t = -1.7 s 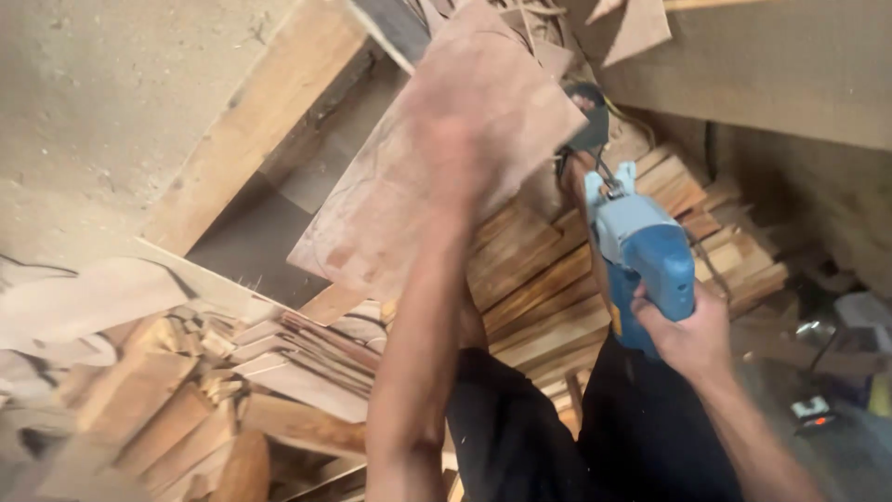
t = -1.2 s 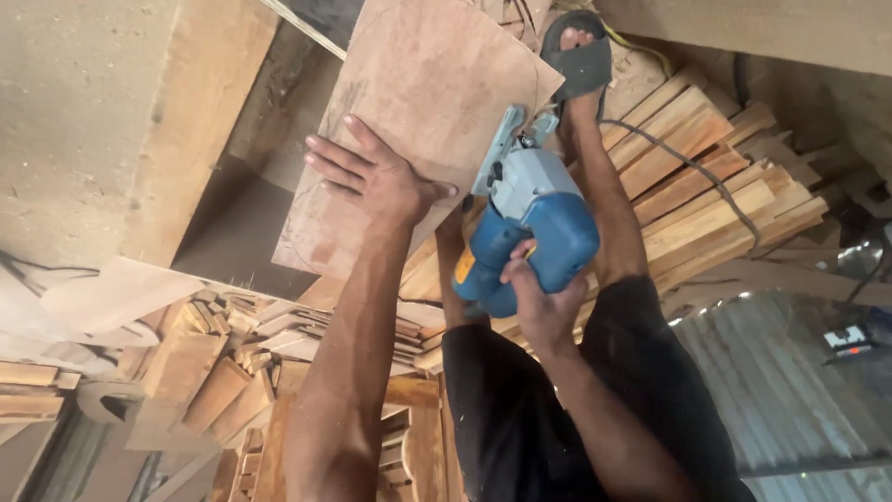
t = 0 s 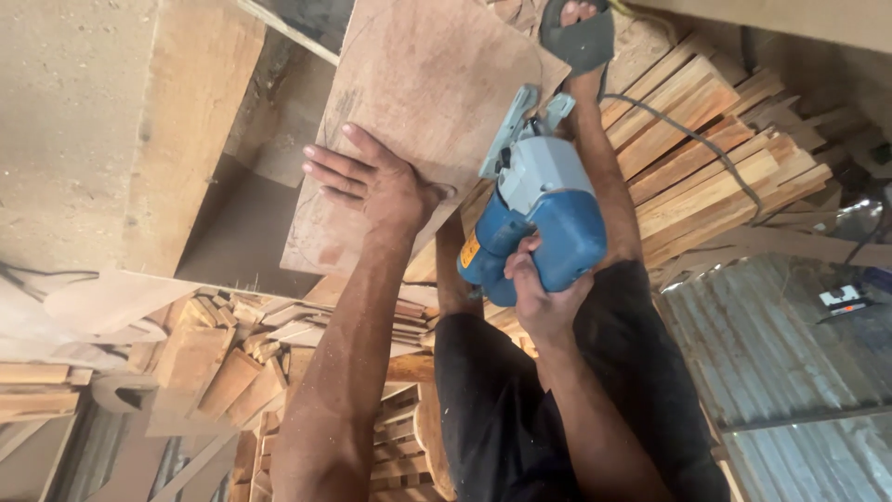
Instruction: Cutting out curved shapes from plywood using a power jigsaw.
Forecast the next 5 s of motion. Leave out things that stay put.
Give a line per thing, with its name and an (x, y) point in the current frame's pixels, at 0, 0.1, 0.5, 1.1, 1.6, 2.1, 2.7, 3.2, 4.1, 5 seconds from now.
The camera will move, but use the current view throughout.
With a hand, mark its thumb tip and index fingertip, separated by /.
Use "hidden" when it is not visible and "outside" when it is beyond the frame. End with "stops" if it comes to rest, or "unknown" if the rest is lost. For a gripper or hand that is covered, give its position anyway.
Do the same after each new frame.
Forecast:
blue and grey power jigsaw: (541, 206) (539, 207) (545, 196) (558, 187) (560, 170) (563, 148) (560, 125) (557, 113) (563, 99) (613, 194)
plywood panel with curved cuts: (415, 123) (416, 124) (416, 120) (406, 119) (397, 124) (393, 127) (391, 133) (395, 142) (387, 147) hidden
left hand: (446, 181)/(336, 133) (445, 183)/(338, 135) (444, 180)/(331, 134) (448, 178)/(334, 133) (450, 175)/(329, 131) (449, 174)/(332, 136) (450, 178)/(336, 139) (448, 180)/(347, 141) (400, 196)/(312, 183) unknown
right hand: (521, 256)/(529, 243) (519, 256)/(532, 240) (526, 249)/(535, 233) (543, 240)/(550, 225) (551, 229)/(555, 218) (561, 216)/(565, 202) (573, 205)/(578, 186) (588, 195)/(594, 168) (608, 186)/(604, 153) (627, 244)/(625, 214)

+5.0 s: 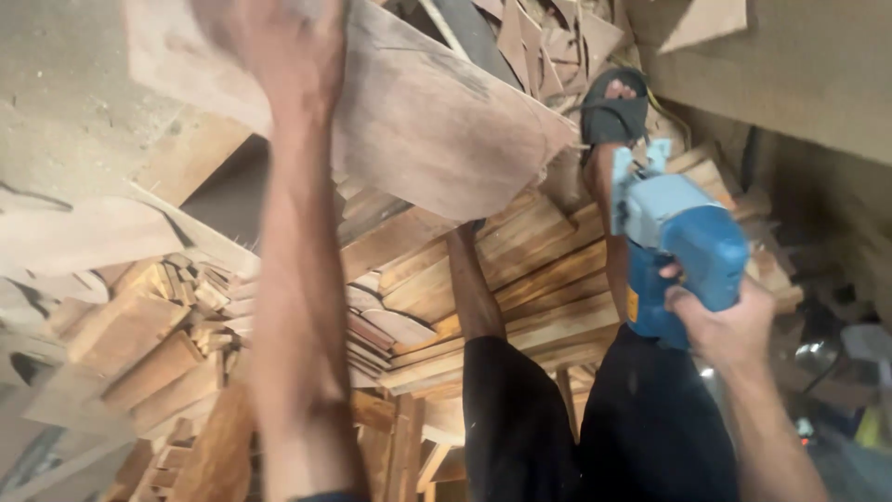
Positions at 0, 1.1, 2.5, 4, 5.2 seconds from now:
blue and grey power jigsaw: (672, 240) (599, 219) (626, 183) (637, 143) (628, 119)
plywood panel with curved cuts: hidden (384, 79) (364, 91) (378, 105) (387, 106)
right hand: (676, 287)/(679, 260) (572, 264)/(582, 250) (616, 251)/(622, 236) (656, 223)/(660, 196) (673, 210)/(674, 184)

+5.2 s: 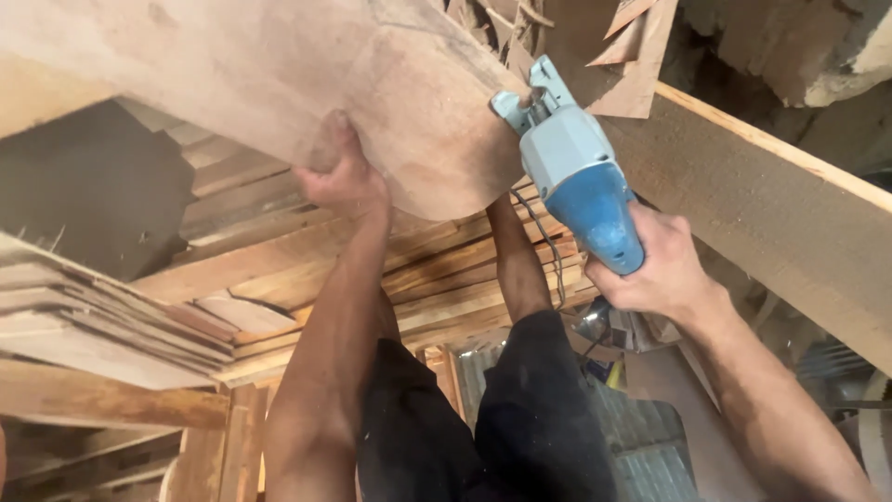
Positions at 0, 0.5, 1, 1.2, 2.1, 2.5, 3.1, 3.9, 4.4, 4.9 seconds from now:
blue and grey power jigsaw: (574, 170) (558, 159) (555, 262) (540, 264) (528, 244) (534, 231) (536, 207) (545, 178) (547, 156) (520, 166)
plywood panel with curved cuts: (314, 84) (302, 77) (428, 122) (426, 133) (427, 133) (426, 132) (430, 99) (439, 70) (442, 54) (426, 33)
left hand: (341, 118)/(311, 129) (346, 111)/(316, 121) (390, 86)/(358, 107) (385, 83)/(343, 92) (385, 75)/(341, 90) (385, 74)/(337, 91) (394, 76)/(341, 95) (400, 74)/(350, 93) (406, 71)/(353, 90) (391, 71)/(345, 97)
right hand: (598, 257)/(604, 236) (585, 251)/(596, 224) (542, 315)/(550, 293) (522, 317)/(532, 299) (512, 303)/(515, 294) (521, 293)/(525, 283) (528, 278)/(532, 265) (551, 254)/(555, 225) (549, 233)/(555, 206) (502, 224)/(507, 211)

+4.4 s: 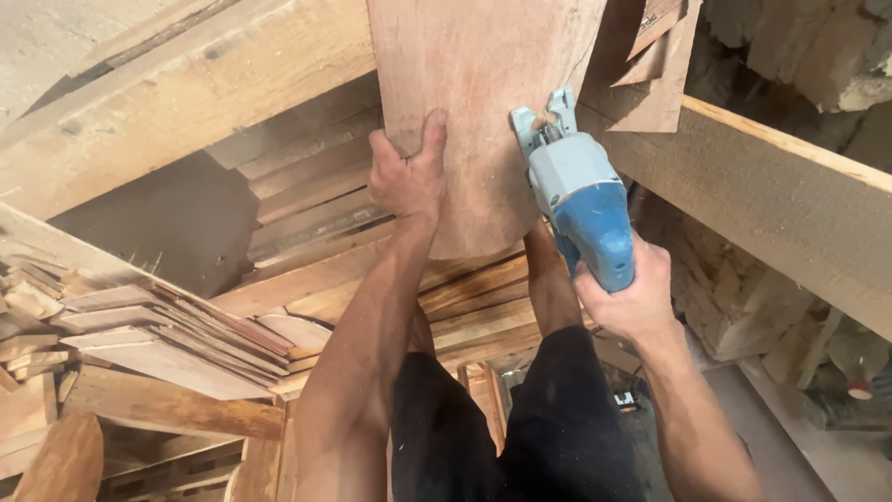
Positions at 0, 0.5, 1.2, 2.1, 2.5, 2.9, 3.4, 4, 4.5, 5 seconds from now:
blue and grey power jigsaw: (580, 192) (554, 202) (561, 157) (615, 99) (630, 76) (649, 60) (668, 27) outside outside outside
plywood panel with curved cuts: (477, 100) (462, 83) (445, 26) (443, 16) (447, 22) (451, 18) (463, 17) (476, 17) (488, 21) (490, 19)
left hand: (445, 117)/(395, 135) (431, 118)/(389, 141) (420, 113)/(384, 132) (428, 115)/(385, 135) (428, 118)/(385, 138) (433, 114)/(394, 134) (439, 114)/(401, 133) (448, 114)/(409, 138) (455, 119)/(416, 142) (460, 118)/(420, 145)
right hand: (584, 263)/(588, 238) (539, 256)/(543, 244) (538, 215)/(550, 195) (594, 169)/(608, 140) (610, 146)/(618, 128) (629, 141)/(637, 115) (655, 116)/(662, 92) (678, 74)/(682, 50) (706, 41)/(710, 17) (729, 18)/outside

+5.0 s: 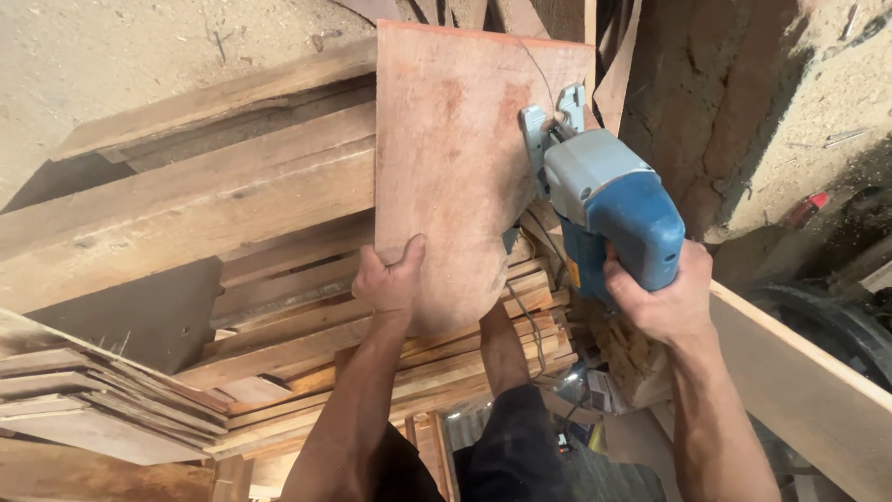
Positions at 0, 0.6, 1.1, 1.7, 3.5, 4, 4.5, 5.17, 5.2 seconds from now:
blue and grey power jigsaw: (608, 195) (606, 174) (605, 158) (606, 139) hidden hidden hidden (554, 418) (554, 422)
plywood panel with curved cuts: (457, 167) (460, 170) (460, 173) (457, 178) (99, 226) hidden hidden hidden hidden
rectangular plywood panel with pencil curves: hidden hidden hidden hidden hidden (107, 332) (117, 386) (321, 301) (335, 297)
left hand: (422, 238)/(385, 252) (428, 240)/(390, 255) (430, 240)/(391, 258) (431, 242)/(389, 259) outside/(19, 303) (160, 353)/(164, 338) (170, 401)/(177, 401) (471, 350)/(479, 347) (481, 350)/(491, 348)
right hand: (613, 263)/(614, 247) (617, 242)/(622, 222) (624, 230)/(629, 211) (634, 222)/(638, 205) unknown

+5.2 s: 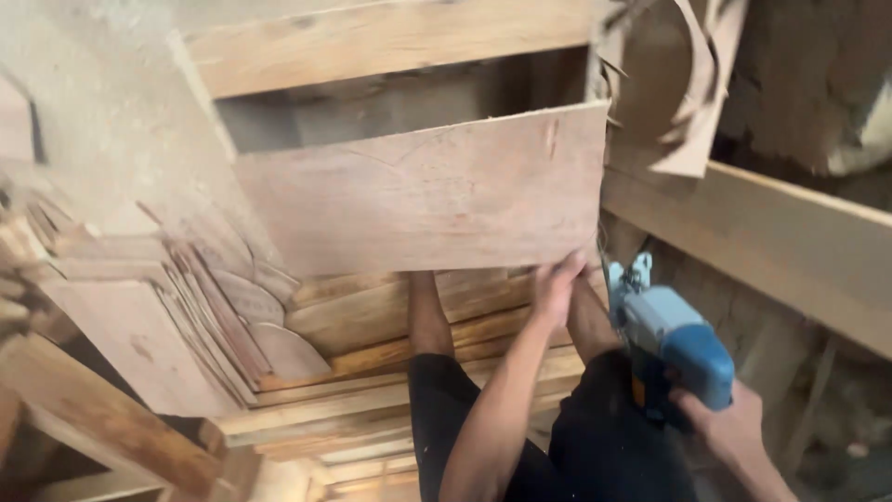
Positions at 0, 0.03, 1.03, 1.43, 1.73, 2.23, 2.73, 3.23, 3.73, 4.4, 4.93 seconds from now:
blue and grey power jigsaw: (669, 342) (671, 344) (587, 258) (590, 246) (587, 248) (593, 247) (600, 245) (615, 234) (616, 227) (619, 213) (626, 200)
rectangular plywood panel with pencil curves: (432, 198) (447, 192) (488, 172) (502, 179) (501, 179) (505, 182) (508, 179) (511, 177) (509, 172) (501, 169) (500, 167)
left hand: (579, 258)/(585, 259) (590, 258)/(598, 260) (514, 161)/(468, 89) (528, 168)/(473, 92) (529, 170)/(472, 94) (529, 173)/(475, 98) (530, 171)/(472, 99) (523, 179)/(474, 98) stops
right hand: (679, 395)/(683, 374) (677, 394)/(680, 373) (571, 286)/(582, 277) (569, 267)/(578, 260) (567, 268)/(576, 262) (575, 269)/(586, 263) (584, 271)/(593, 263) (602, 264)/(615, 250) (606, 262)/(609, 255) (616, 255)/(619, 248) (630, 251)/(638, 238)

